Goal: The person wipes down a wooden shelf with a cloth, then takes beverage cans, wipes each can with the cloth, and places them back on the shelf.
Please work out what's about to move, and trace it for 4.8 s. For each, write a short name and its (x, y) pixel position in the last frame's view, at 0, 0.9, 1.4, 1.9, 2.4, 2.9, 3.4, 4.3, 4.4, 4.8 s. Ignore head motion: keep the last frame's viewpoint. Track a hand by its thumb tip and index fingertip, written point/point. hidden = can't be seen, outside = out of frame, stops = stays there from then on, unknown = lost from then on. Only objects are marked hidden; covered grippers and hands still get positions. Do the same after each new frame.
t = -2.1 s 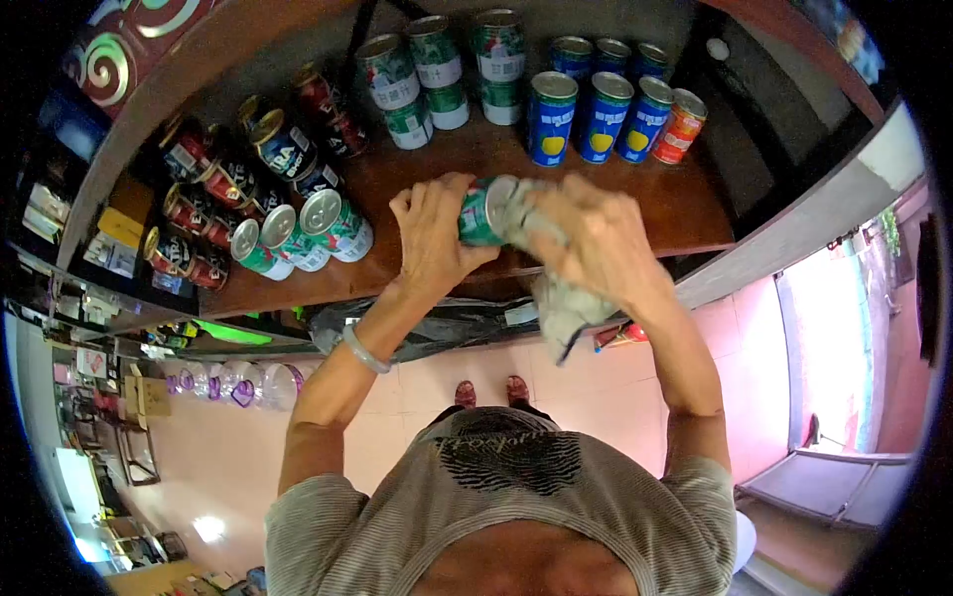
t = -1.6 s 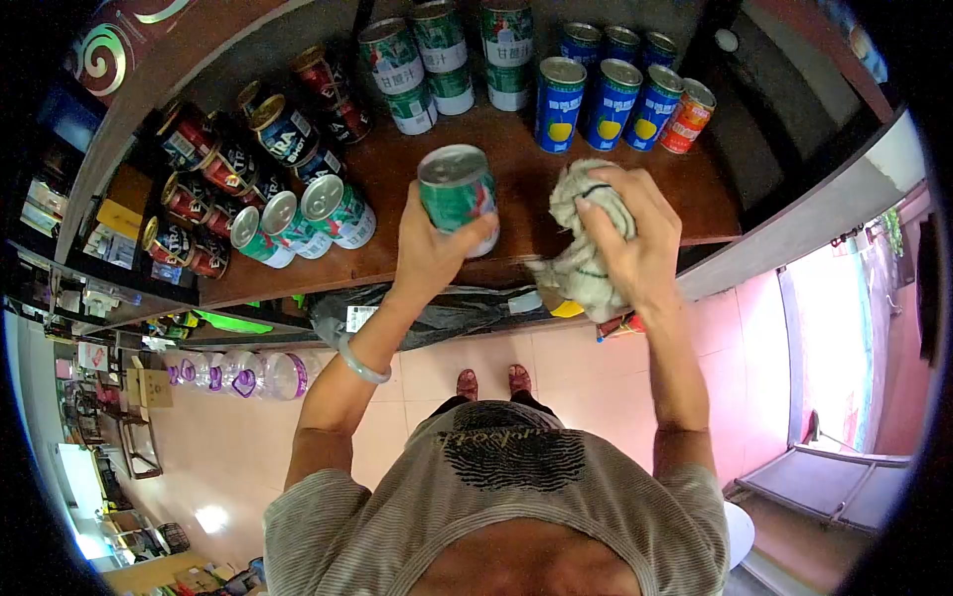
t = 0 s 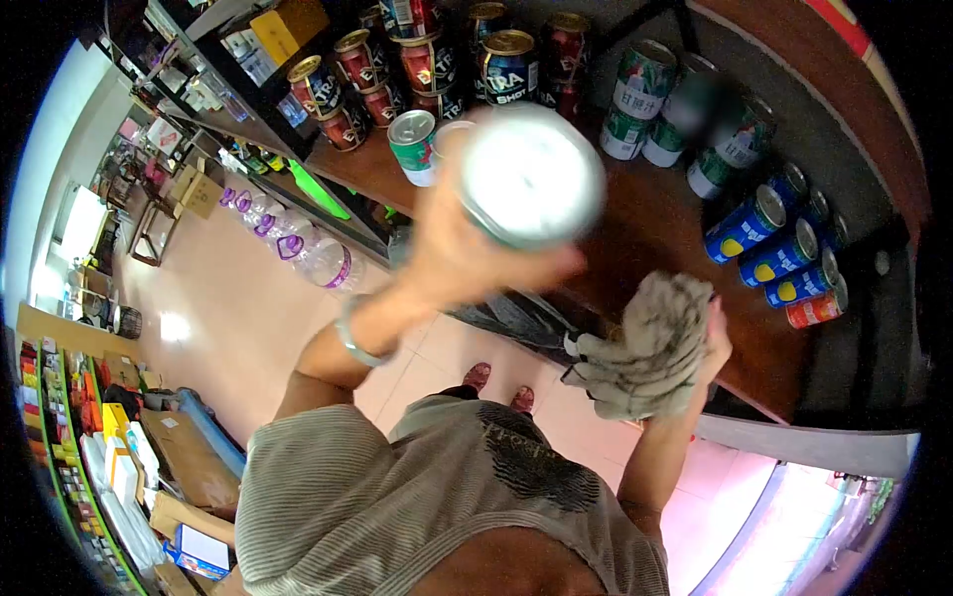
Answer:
grey-beige cloth: (652, 346) (661, 333) (660, 335) (667, 331) (717, 302) (595, 375) (654, 347) (635, 387) (631, 353) (645, 344)
green and white can: (524, 186) (399, 100) stops
green and white can: (645, 80) (645, 80) (645, 80) (647, 71) (640, 243) (590, 280) (588, 277) (648, 300) (597, 219) (464, 96)
left hand: (570, 267)/(518, 129) (419, 99)/(386, 81) (550, 144)/(478, 51) (675, 107)/(626, 55) (651, 287)/(658, 200) (587, 324)/(597, 246) (590, 273)/(586, 237) (657, 356)/(645, 251) (629, 296)/(590, 175) (492, 116)/(449, 65)
right hand: (714, 300)/(679, 282) (717, 296)/(691, 276) (713, 296)/(686, 278) (706, 295)/(690, 276) (708, 339)/(749, 292) (604, 326)/(621, 292) (683, 306)/(697, 280) (672, 300)/(661, 285) (667, 305)/(659, 292) (664, 300)/(662, 288)

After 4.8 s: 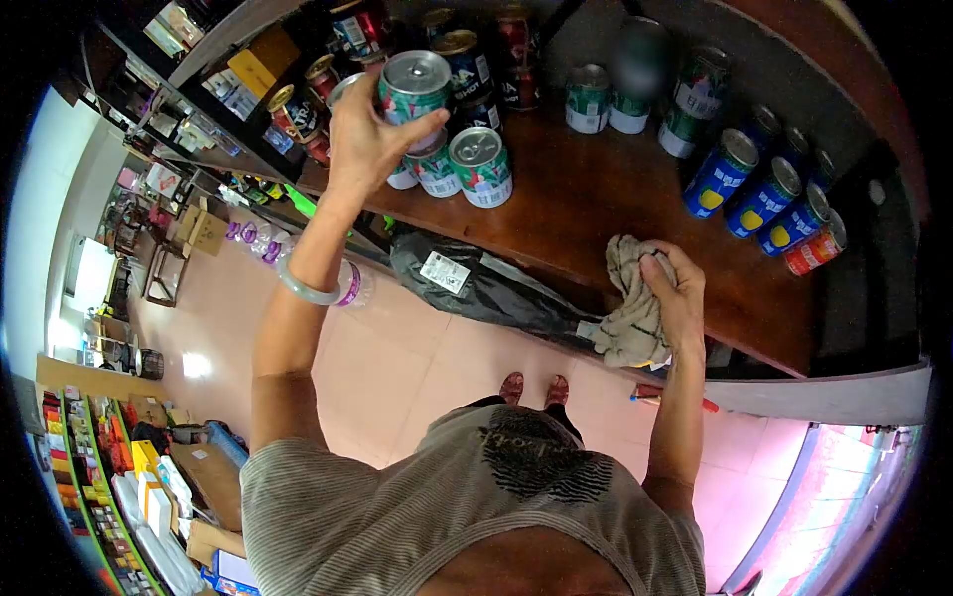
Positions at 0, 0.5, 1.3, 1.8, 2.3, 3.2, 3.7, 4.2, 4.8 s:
grey-beige cloth: (631, 305) (631, 303) (638, 306) (648, 304) (705, 267) (677, 275) (622, 339) (644, 285) (648, 284)
green and white can: (640, 58) (640, 58) (640, 58) (640, 82) (640, 206) (636, 218) (657, 225) (536, 151) (547, 190)
left hand: (439, 110)/(397, 73) (451, 109)/(397, 69) (488, 110)/(455, 61) (660, 70)/(633, 29) (644, 240)/(650, 159) (655, 251)/(643, 197) (665, 285)/(649, 190) (575, 215)/(538, 137) (584, 222)/(531, 147)
right hand: (643, 259)/(641, 248) (641, 269)/(643, 250) (639, 277)/(641, 255) (649, 277)/(650, 254) (720, 268)/(741, 225) (699, 250)/(709, 224) (663, 229)/(634, 223) (685, 218)/(657, 217) (672, 226)/(656, 231)

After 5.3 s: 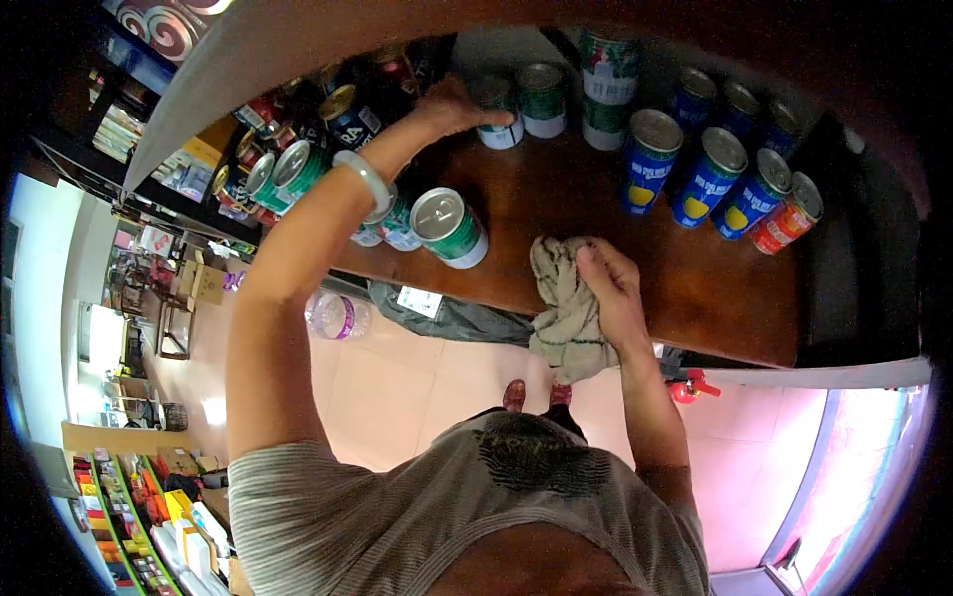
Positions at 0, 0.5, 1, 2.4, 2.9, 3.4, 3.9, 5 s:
grey-beige cloth: (569, 308) (574, 313) (516, 394) (603, 387) (618, 382) (579, 405) (666, 462) (679, 455)
green and white can: (497, 113) (477, 87) (543, 252) (595, 286) (584, 284) (573, 299) (749, 287) (751, 286)
left hand: (515, 122)/(489, 86) (487, 116)/(465, 56) (549, 331)/(559, 237) (589, 294)/(588, 212) (604, 332)/(594, 255) (586, 363)/(567, 267) (739, 334)/(739, 249) (672, 191)/(638, 149)
right hand: (577, 256)/(569, 254) (595, 261)/(589, 247) (528, 393)/(543, 356) (655, 289)/(630, 268) (622, 329)/(650, 301) (631, 293)/(599, 290) (750, 434)/(718, 408) (712, 443)/(762, 403)

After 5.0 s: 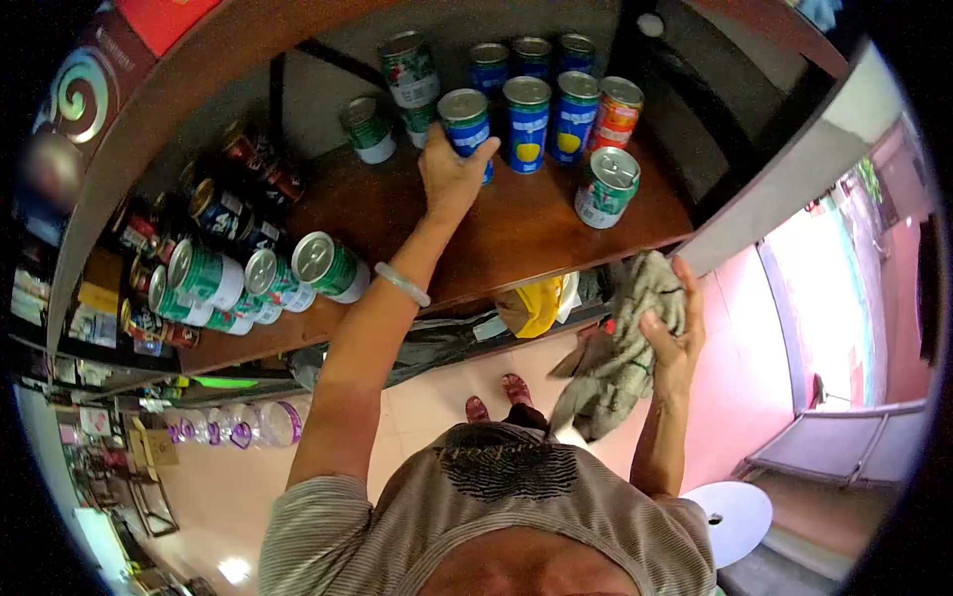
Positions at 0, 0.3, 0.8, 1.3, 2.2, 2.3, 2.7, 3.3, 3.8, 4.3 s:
grey-beige cloth: (625, 346) (576, 278) (492, 333) (490, 322) (482, 375) (510, 338) (508, 343) (520, 333) (517, 283) (512, 286)
tall blue can with lemon picture: (468, 131) (455, 202) (452, 251) (457, 284) (383, 334) (314, 406) (170, 352) (186, 328) stops
left hand: (497, 146)/(457, 129) (472, 203)/(452, 184) (482, 295)/(450, 230) (477, 314)/(457, 249) (404, 375)/(359, 304) (332, 446)/(272, 368) (176, 343)/(165, 351) (195, 344)/(167, 345) (402, 137)/(330, 145) (394, 142)/(348, 148)
right hand: (645, 315)/(671, 263) (561, 276)/(585, 216) (517, 264)/(523, 228) (472, 308)/(486, 286) (474, 297)/(477, 272) (503, 294)/(502, 274) (516, 315)/(523, 288) (526, 304)/(533, 275) (505, 245)/(514, 226) (506, 254)/(510, 226)

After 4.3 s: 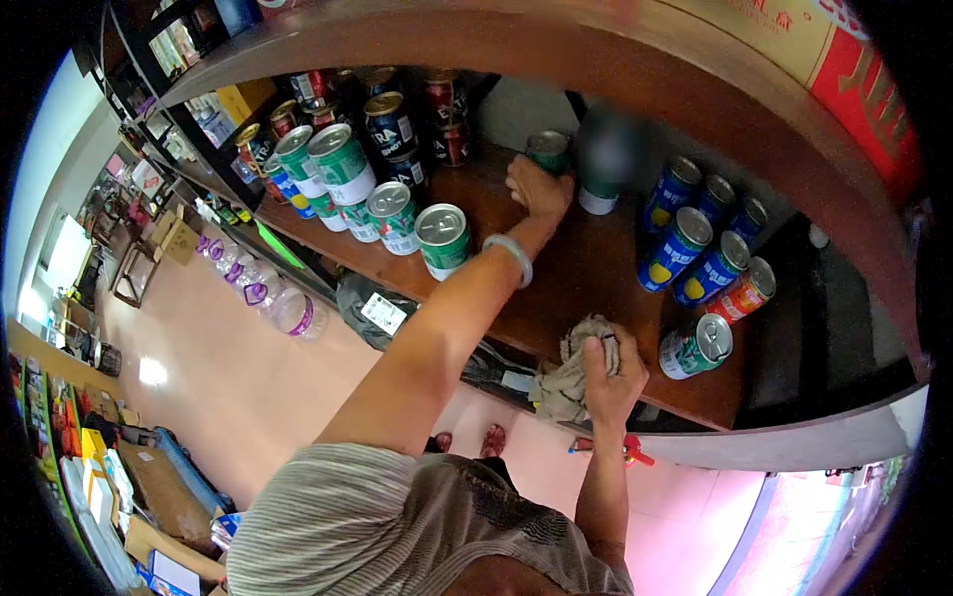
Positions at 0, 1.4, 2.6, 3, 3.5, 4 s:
grey-beige cloth: (573, 370) (510, 500) (464, 498) (416, 501) (439, 441) (554, 426)
green and white can: (546, 155) (498, 421) (451, 437) (419, 442) (353, 348) (402, 168)
left hand: (565, 184)/(527, 160) (488, 472)/(484, 403) (452, 487)/(465, 427) (406, 493)/(424, 419) (354, 402)/(349, 317) (431, 187)/(389, 159)
right hand: (589, 342)/(607, 323) (512, 500)/(534, 475) (478, 473)/(492, 449) (459, 433)/(446, 416) (478, 410)/(471, 393) (597, 391)/(582, 379)

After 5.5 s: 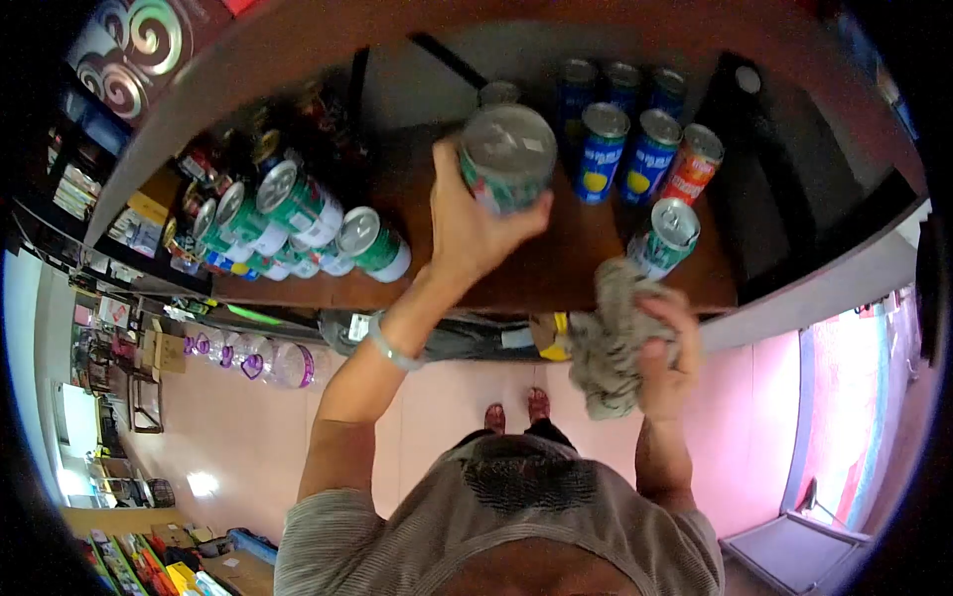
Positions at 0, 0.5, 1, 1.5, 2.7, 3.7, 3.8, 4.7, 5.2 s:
grey-beige cloth: (616, 340) (496, 377) (500, 358) (483, 402) (655, 424) (615, 376) (605, 378) (506, 370) (525, 328)
green and white can: (506, 159) (471, 304) (440, 300) (484, 317) (749, 301) (719, 266) stops
green and white can: (499, 94) (499, 94) (499, 94) (499, 94) (499, 94) (499, 94) (503, 106) (506, 294) (508, 294)
left hand: (544, 196)/(478, 132) (478, 335)/(447, 274) (456, 323)/(440, 284) (469, 332)/(446, 280) (745, 339)/(740, 268) (531, 136)/(466, 121) (532, 129)/(470, 113) (516, 321)/(497, 256) (528, 328)/(497, 254)
right hand: (637, 343)/(636, 303) (493, 351)/(495, 329) (503, 331)/(518, 307) (537, 296)/(527, 278) (712, 376)/(694, 362) (662, 336)/(650, 321) (661, 342)/(648, 325) (498, 311)/(513, 294) (520, 317)/(537, 301)

